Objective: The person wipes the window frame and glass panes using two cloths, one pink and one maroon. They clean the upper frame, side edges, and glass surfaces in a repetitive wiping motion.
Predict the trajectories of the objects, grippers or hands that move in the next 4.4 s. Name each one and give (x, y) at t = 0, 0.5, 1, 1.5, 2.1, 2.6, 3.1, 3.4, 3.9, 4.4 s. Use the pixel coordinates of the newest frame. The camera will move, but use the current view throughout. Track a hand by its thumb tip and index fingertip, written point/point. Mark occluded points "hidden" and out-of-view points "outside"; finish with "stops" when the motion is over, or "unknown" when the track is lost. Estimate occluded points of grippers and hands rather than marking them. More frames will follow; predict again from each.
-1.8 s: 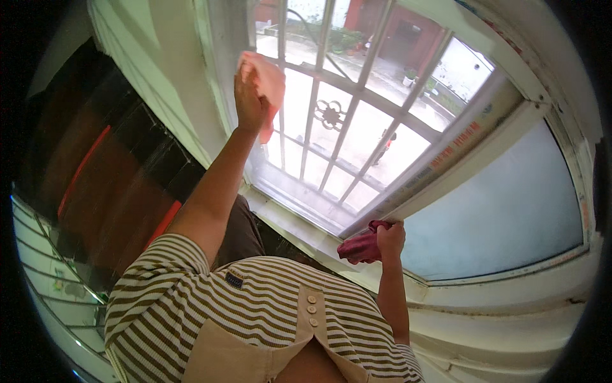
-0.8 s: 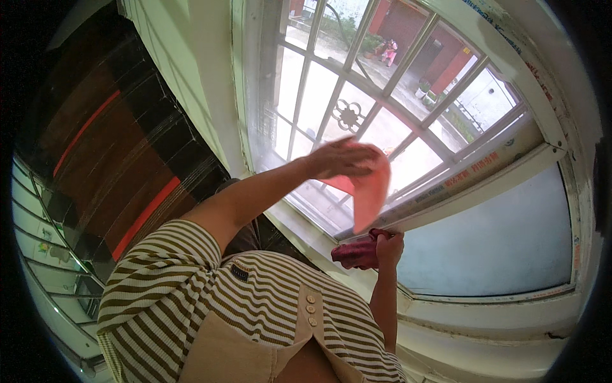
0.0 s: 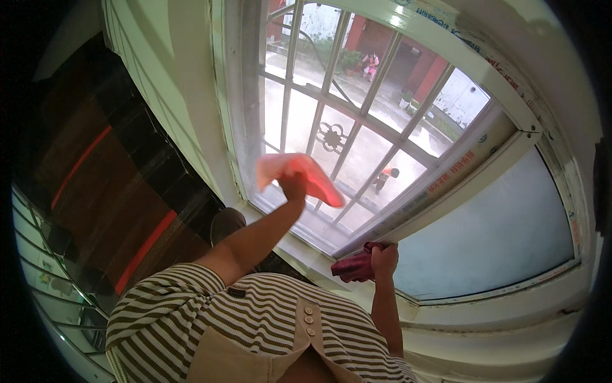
pink cloth: (298, 172) (364, 229) (279, 163) (314, 192) (247, 132) (281, 186) (307, 192) (237, 157) (322, 217) (370, 177)
left hand: (298, 170)/(285, 165) (353, 218)/(369, 216) (268, 150)/(264, 141) (328, 208)/(326, 210) (264, 138)/(273, 143) (296, 208)/(293, 208) (318, 202)/(321, 205) (251, 157)/(253, 161) (345, 225)/(343, 230) (386, 189)/(390, 190)

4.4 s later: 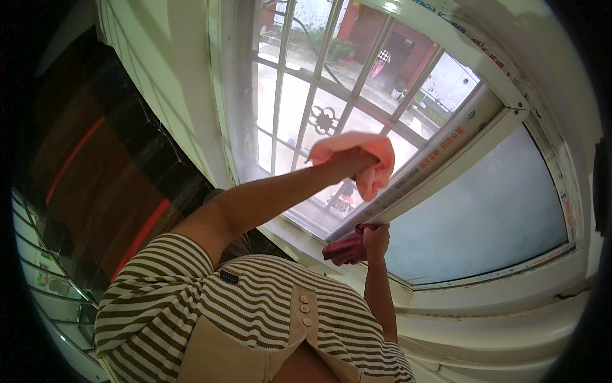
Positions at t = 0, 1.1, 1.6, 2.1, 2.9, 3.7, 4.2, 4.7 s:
pink cloth: (361, 155) (346, 197) (368, 120) (332, 35) (283, 136) (367, 104) (287, 35) (242, 85)
left hand: (378, 166)/(382, 167) (358, 202)/(357, 204) (399, 120)/(400, 121) (372, 36)/(371, 34) (292, 124)/(292, 113) (375, 127)/(375, 110) (289, 41)/(291, 32) (255, 91)/(248, 74)

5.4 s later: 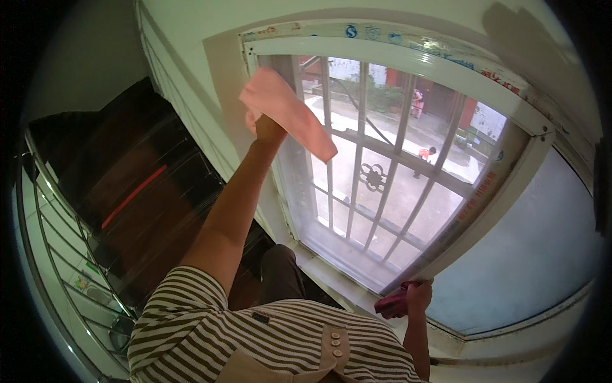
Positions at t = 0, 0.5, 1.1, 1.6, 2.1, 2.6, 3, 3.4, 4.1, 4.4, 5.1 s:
pink cloth: (283, 109) (284, 102) (283, 122) (298, 178) (328, 216) (364, 175) (423, 140) (468, 198) (404, 232) (420, 214) (452, 213)
maroon cloth: (393, 303) (393, 304) (393, 303) (392, 304) (393, 304) (393, 304) (392, 305) (392, 304) (399, 311) (426, 306) (428, 284)
left hand: (284, 111)/(279, 104) (286, 103)/(278, 87) (285, 119)/(275, 105) (299, 175)/(289, 164) (333, 213)/(329, 218) (373, 177)/(373, 179) (444, 156)/(443, 139) (482, 220)/(489, 182) (409, 236)/(426, 227) (416, 211)/(434, 192) (460, 236)/(478, 211)
right hand: (414, 284)/(425, 277) (414, 284)/(426, 277) (413, 284)/(427, 276) (415, 285)/(427, 278) (413, 285)/(427, 277) (413, 283)/(425, 276) (411, 284)/(423, 280) (411, 284)/(423, 280) (423, 295)/(434, 285) (450, 283)/(464, 271) (457, 246)/(475, 240)

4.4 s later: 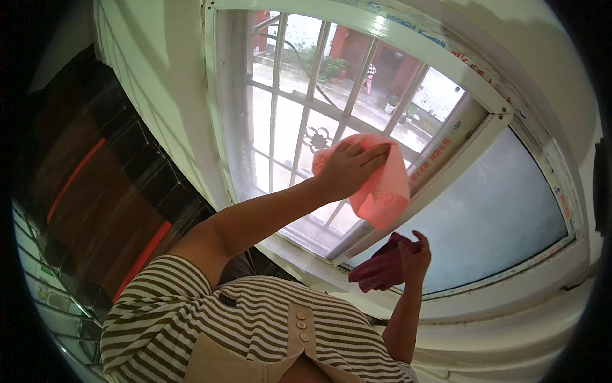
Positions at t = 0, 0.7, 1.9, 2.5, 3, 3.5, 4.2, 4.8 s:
pink cloth: (371, 176) (403, 176) (323, 134) (330, 80) (401, 111) (251, 58) (391, 73) (426, 99)
maroon cloth: (380, 267) (381, 245) (378, 245) stops
left hand: (367, 173)/(386, 155) (412, 199)/(430, 176) (321, 143)/(338, 124) (330, 89)/(341, 64) (390, 115)/(421, 92) (244, 54)/(245, 28) (385, 85)/(405, 51) (413, 103)/(442, 86)
right hand: (401, 244)/(414, 233) (408, 208)/(424, 203) (397, 211)/(418, 209) (394, 211)/(407, 213) stops

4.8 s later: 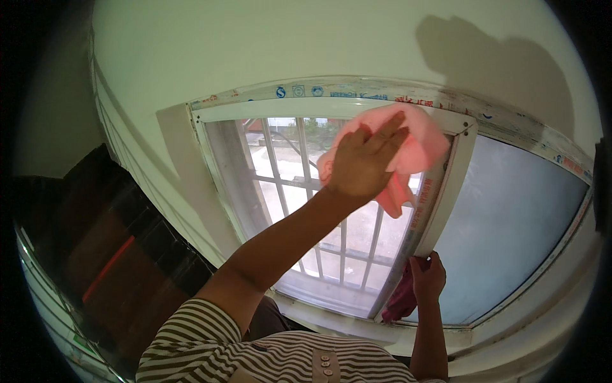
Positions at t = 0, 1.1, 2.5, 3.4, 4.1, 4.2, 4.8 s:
pink cloth: (394, 151) (243, 138) (221, 151) (225, 180) (217, 165) (218, 166) (219, 172)
left hand: (386, 160)/(403, 132) (241, 135)/(236, 122) (226, 151)/(221, 141) (222, 185)/(217, 173) (226, 164)/(217, 160) (226, 165)/(218, 160) (228, 169)/(218, 166)

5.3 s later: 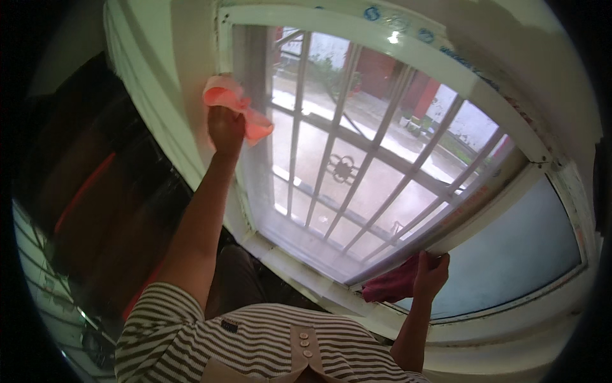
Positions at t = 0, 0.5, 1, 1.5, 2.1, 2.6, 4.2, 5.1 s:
pink cloth: (234, 107) (261, 234) (243, 188) (237, 152) (245, 173) (271, 253) (371, 203) (248, 246)
left hand: (241, 109)/(237, 99) (260, 230)/(256, 230) (235, 176)/(230, 180) (243, 148)/(238, 148) (247, 171)/(244, 171) (269, 244)/(262, 242) (375, 202)/(370, 191) (243, 234)/(239, 231)

